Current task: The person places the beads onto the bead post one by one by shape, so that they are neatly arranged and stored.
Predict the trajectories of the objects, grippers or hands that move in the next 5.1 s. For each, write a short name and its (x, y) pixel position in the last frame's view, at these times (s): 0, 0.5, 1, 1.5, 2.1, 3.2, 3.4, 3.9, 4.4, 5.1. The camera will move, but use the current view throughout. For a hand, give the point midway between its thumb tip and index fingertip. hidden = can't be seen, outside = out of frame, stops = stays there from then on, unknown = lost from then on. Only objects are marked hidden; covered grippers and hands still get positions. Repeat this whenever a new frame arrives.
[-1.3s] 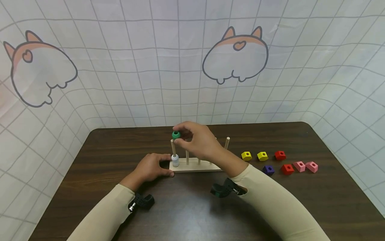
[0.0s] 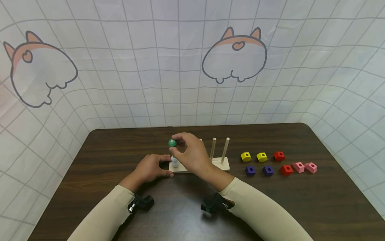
green round bead: (173, 143) (173, 148) (174, 154) stops
purple square bead: (250, 171) (250, 171) (250, 171) (250, 171) (250, 171) (250, 171) (250, 171) (251, 170) (248, 164) (243, 139)
right hand: (172, 143) (175, 143) (176, 148) (184, 152) (211, 163) (250, 168) (251, 169) (250, 170) (246, 164) (242, 141)

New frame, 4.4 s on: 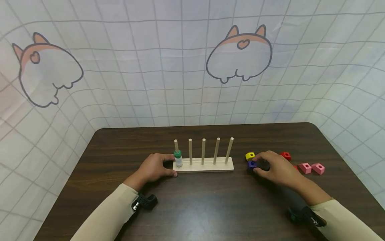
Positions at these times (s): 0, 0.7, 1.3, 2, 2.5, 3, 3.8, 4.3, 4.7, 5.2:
purple square bead: (252, 165) (247, 139) (234, 129) (211, 131) (200, 133) (192, 136) (189, 140) (189, 144) (190, 149) (190, 155)
right hand: (251, 164) (246, 140) (234, 131) (212, 132) (201, 134) (193, 137) (191, 140) (192, 143) (193, 146) (193, 153)

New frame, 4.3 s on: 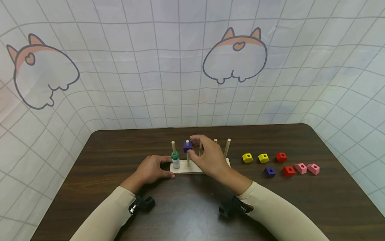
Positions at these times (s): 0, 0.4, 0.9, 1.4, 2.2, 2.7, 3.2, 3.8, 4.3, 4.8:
purple square bead: (187, 145) (188, 151) (188, 156) (188, 161) (188, 164) stops
right hand: (189, 144) (190, 147) (190, 154) (190, 158) (191, 158) (203, 162) (228, 167) (255, 166) (266, 170) (267, 170)

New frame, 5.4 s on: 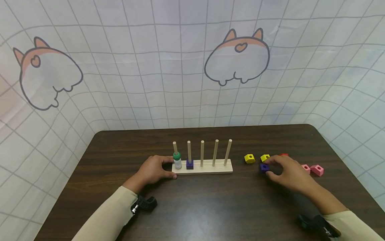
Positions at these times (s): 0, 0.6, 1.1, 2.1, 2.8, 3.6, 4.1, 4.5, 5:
purple square bead: (264, 168) (255, 155) (247, 143) (230, 134) (215, 136) (198, 137) (191, 138) (189, 140) (189, 145)
right hand: (262, 166) (254, 154) (247, 144) (231, 135) (216, 137) (200, 138) (192, 138) (190, 140) (190, 144)

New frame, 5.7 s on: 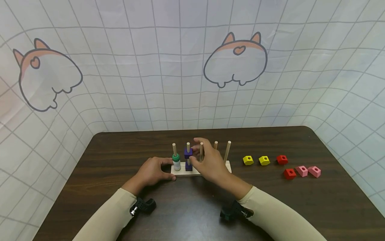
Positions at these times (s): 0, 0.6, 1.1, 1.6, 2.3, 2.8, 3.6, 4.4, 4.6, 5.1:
purple square bead: (188, 153) (189, 159) (188, 162) stops
red square bead: (290, 174) (290, 174) (290, 174) (290, 174) (290, 174) (290, 174) (290, 174) (288, 174) (285, 174) (266, 167)
right hand: (191, 148) (191, 156) (191, 158) (197, 160) (221, 164) (250, 163) (286, 168) (285, 173) (282, 173) (265, 168)

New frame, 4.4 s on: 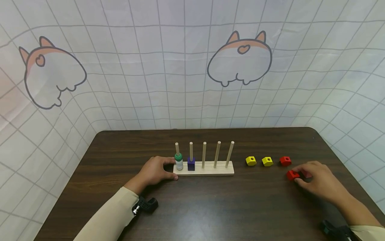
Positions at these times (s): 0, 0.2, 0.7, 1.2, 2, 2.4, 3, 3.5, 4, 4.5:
red square bead: (292, 175) (289, 175) (270, 168) (261, 156) (253, 143) (247, 140) (240, 136) (232, 136) (226, 136) (218, 136)
right hand: (289, 174) (285, 174) (268, 169) (260, 157) (253, 145) (248, 142) (241, 139) (233, 139) (227, 138) (219, 138)

